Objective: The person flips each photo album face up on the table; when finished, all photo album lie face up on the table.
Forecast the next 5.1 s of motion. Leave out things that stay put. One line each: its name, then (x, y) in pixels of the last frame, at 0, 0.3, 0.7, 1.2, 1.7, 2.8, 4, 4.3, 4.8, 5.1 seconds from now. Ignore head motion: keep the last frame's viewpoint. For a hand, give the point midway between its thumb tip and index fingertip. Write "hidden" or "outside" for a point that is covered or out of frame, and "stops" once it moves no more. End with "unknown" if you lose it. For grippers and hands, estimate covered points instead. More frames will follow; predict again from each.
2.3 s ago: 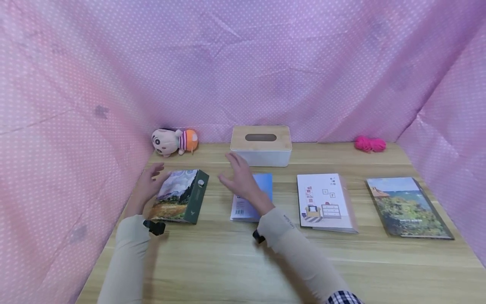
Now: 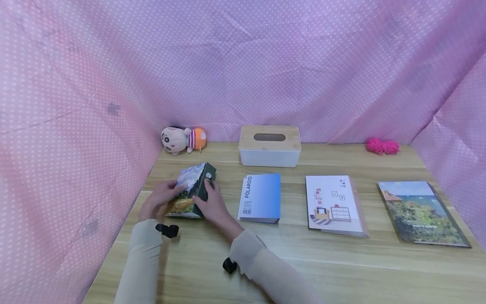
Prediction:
photo album with wheat field painting cover: (191, 191) (192, 190) (195, 187) (196, 185) (191, 184) (179, 186) (177, 191) stops
left hand: (178, 184) (181, 184) (187, 182) (187, 171) (180, 167) (164, 172) (154, 185) (153, 183) (158, 169) (169, 161)
right hand: (197, 187) (202, 184) (206, 177) (202, 171) (194, 174) (185, 192) (188, 200) (186, 195) (190, 177) (205, 166)

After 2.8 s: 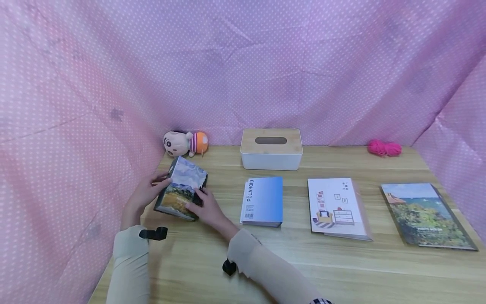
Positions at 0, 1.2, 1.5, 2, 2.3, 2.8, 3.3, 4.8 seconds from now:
left hand: (166, 176) (157, 189) (156, 187) (160, 172) (171, 165) (200, 165) (228, 178) (251, 194)
right hand: (187, 196) (190, 204) (188, 199) (192, 181) (207, 169) (245, 168) (269, 181) (277, 186)

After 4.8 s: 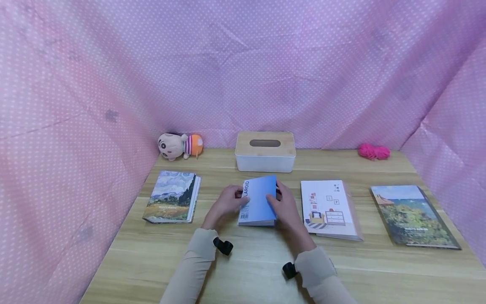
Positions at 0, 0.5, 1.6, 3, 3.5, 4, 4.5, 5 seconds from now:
blue Polaroid photo album: (258, 200) (262, 197) (261, 194) (239, 197) (236, 200) stops
left hand: (245, 195) (256, 197) (253, 177) (230, 184) (222, 188) (219, 191) stops
right hand: (271, 187) (271, 180) (266, 178) (244, 193) (243, 196) stops

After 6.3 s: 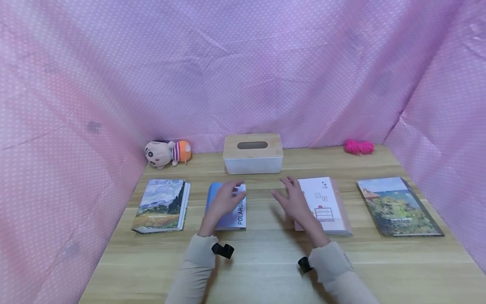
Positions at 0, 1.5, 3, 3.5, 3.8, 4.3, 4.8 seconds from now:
white and pink cartoon photo album: (320, 205) (318, 205) (323, 200) (325, 198) (319, 197) (302, 198) (294, 200)
left hand: (243, 188) (297, 203) (314, 204) (315, 194) (309, 186) (298, 184) (285, 187)
right hand: (275, 185) (335, 196) (337, 188) (335, 183) (326, 183) (310, 189) (302, 199)

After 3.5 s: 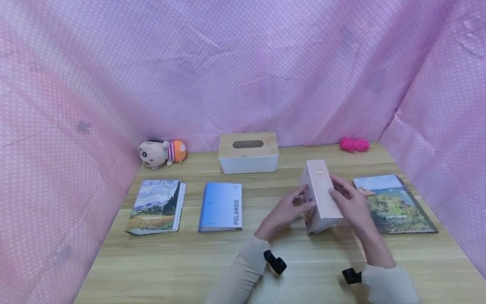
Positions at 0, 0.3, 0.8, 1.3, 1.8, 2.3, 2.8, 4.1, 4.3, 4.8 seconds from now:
white and pink cartoon photo album: (320, 197) (314, 196) (297, 197) (290, 199) (292, 204) stops
left hand: (311, 193) (305, 185) (294, 184) (280, 187) (272, 195) (271, 194) (273, 189) (359, 207) (370, 213) (378, 221)
right hand: (330, 182) (322, 182) (305, 189) (297, 198) (300, 202) (299, 202) (311, 204) (410, 204) stops

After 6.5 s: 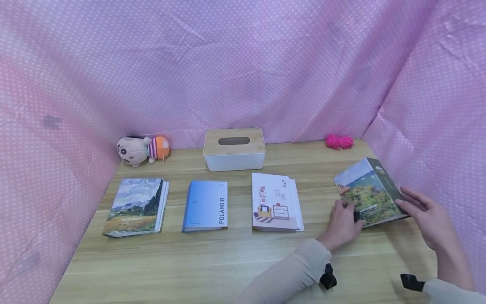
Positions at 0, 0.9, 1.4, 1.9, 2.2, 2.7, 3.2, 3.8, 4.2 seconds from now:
photo album with seaside cottage painting cover: (370, 193) (361, 192) (353, 189) (339, 191) (340, 193) (342, 194) (345, 197) (342, 197) (341, 198)
left hand: (363, 213) (364, 191) (352, 186) (345, 190) (339, 193) (337, 197) (337, 200) (332, 202) (330, 202)
right hand: (401, 194) (380, 194) (371, 192) (356, 198) (355, 199) (355, 199) (356, 201) (352, 202) unknown

